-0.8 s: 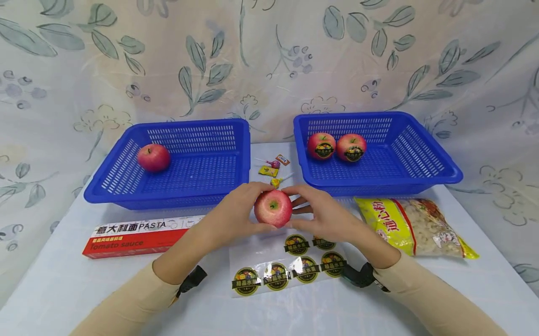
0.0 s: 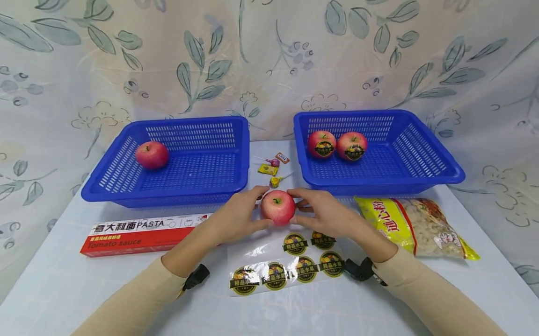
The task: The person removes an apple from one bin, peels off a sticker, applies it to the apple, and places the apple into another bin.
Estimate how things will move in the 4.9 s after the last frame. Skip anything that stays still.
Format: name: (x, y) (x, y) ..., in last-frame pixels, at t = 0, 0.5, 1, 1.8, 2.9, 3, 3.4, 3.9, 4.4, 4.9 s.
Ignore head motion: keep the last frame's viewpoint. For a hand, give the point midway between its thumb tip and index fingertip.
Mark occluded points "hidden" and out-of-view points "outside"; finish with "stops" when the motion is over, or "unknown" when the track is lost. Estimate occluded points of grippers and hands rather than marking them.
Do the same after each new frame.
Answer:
round black and gold sticker: (295, 244) (295, 244) (294, 251) (294, 254) (280, 221) (280, 220) (280, 217) (282, 219) (279, 222) (280, 218)
left hand: (273, 208) (274, 246) (277, 255) (274, 262) (270, 224) (270, 223) (271, 221) (272, 217) (270, 223) (269, 224)
right hand: (290, 208) (301, 226) (297, 250) (298, 248) (291, 220) (291, 219) (291, 214) (289, 210) (289, 213) (284, 211)

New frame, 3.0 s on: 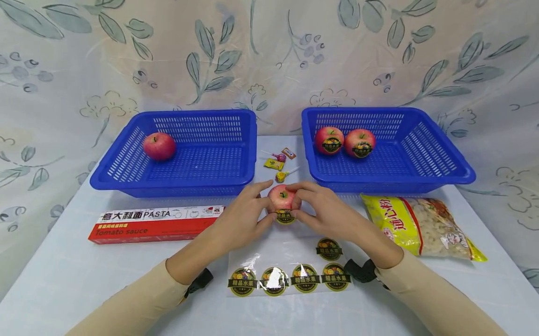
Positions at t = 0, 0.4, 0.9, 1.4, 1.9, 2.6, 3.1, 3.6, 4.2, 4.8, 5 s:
red apple: (284, 201) (284, 199) (284, 199) (285, 202) (285, 201) (292, 208) (335, 199) (370, 156) (391, 123) (393, 141) (390, 144)
round black and gold sticker: (286, 215) (286, 212) (287, 214) (285, 217) (285, 213) (291, 220) (340, 212) (376, 166) (395, 130) (395, 147) (393, 150)
left hand: (275, 218) (277, 216) (278, 211) (275, 218) (274, 219) (278, 221) (302, 192) (318, 185) (323, 176) stops
right hand: (296, 214) (297, 209) (295, 205) (295, 208) (290, 206) (294, 211) (338, 201) (372, 157) (395, 123) (397, 139) (394, 143)

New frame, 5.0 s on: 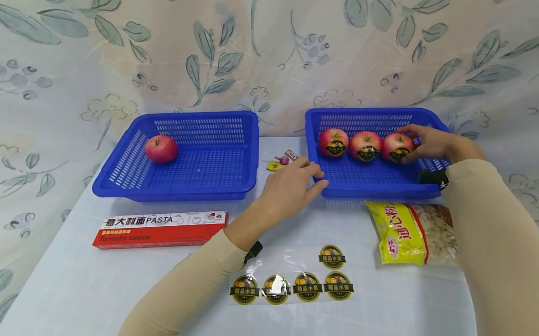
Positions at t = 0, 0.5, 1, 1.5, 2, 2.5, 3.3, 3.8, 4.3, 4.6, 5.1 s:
red apple: (161, 148) (161, 148) (161, 148) (161, 148) (161, 148) (161, 148) (165, 148) (170, 149) (174, 149) (172, 143) (209, 156)
left hand: (327, 181) (326, 180) (296, 173) (246, 151) (192, 136) (160, 142) (162, 132) unknown
right hand: (401, 145) (412, 138) (386, 135) (338, 152) (275, 181) (241, 177) (242, 178) (242, 179) (243, 179) (242, 178) (252, 164)

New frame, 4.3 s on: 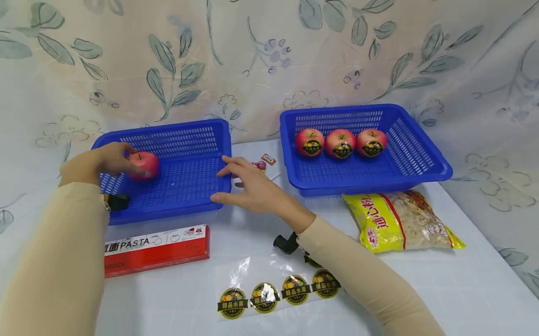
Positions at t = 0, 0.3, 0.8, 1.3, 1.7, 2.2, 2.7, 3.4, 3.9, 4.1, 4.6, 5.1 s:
red apple: (142, 166) (138, 160) (176, 170) (232, 198) (256, 205) (266, 210) stops
round black and gold sticker: (312, 259) (312, 259) (312, 259) (312, 259) (312, 259) (312, 259) (312, 259) (312, 259) (312, 259) (312, 259) (305, 262) (301, 251)
clear plastic sticker sheet: (276, 278) (276, 278) (276, 278) (276, 278) (276, 278) (276, 278) (276, 278) (276, 278) (278, 281) (275, 282) (265, 285) (262, 288)
left hand: (141, 162) (140, 156) (183, 171) (237, 195) (259, 205) (264, 210) (261, 214) (294, 273) (306, 267) (302, 268) (291, 265) (289, 260)
right hand: (217, 189) (216, 187) (224, 172) (244, 192) (270, 200) (276, 206) (280, 212) (307, 222) (318, 236) (318, 242) (309, 258) (310, 248)

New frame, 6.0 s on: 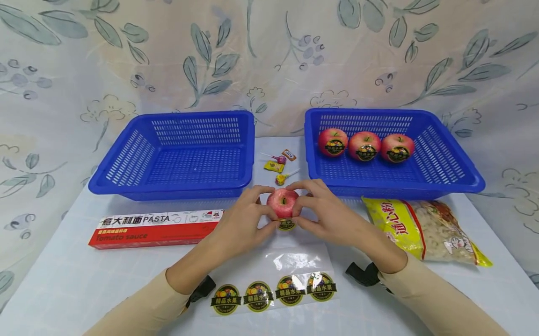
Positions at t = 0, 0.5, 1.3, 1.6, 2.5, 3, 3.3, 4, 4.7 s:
red apple: (284, 204) (283, 204) (285, 203) (287, 204) (285, 206) (289, 212) (308, 217) (349, 146) (335, 153)
round black and gold sticker: (286, 222) (288, 219) (289, 220) (288, 219) (285, 217) (289, 225) (308, 230) (352, 158) (340, 161)
left hand: (278, 225) (278, 223) (277, 217) (277, 222) (272, 221) (274, 225) (284, 210) (314, 189) (313, 190)
right hand: (296, 221) (296, 216) (294, 209) (291, 205) (291, 206) (293, 213) (313, 219) (358, 149) (342, 151)

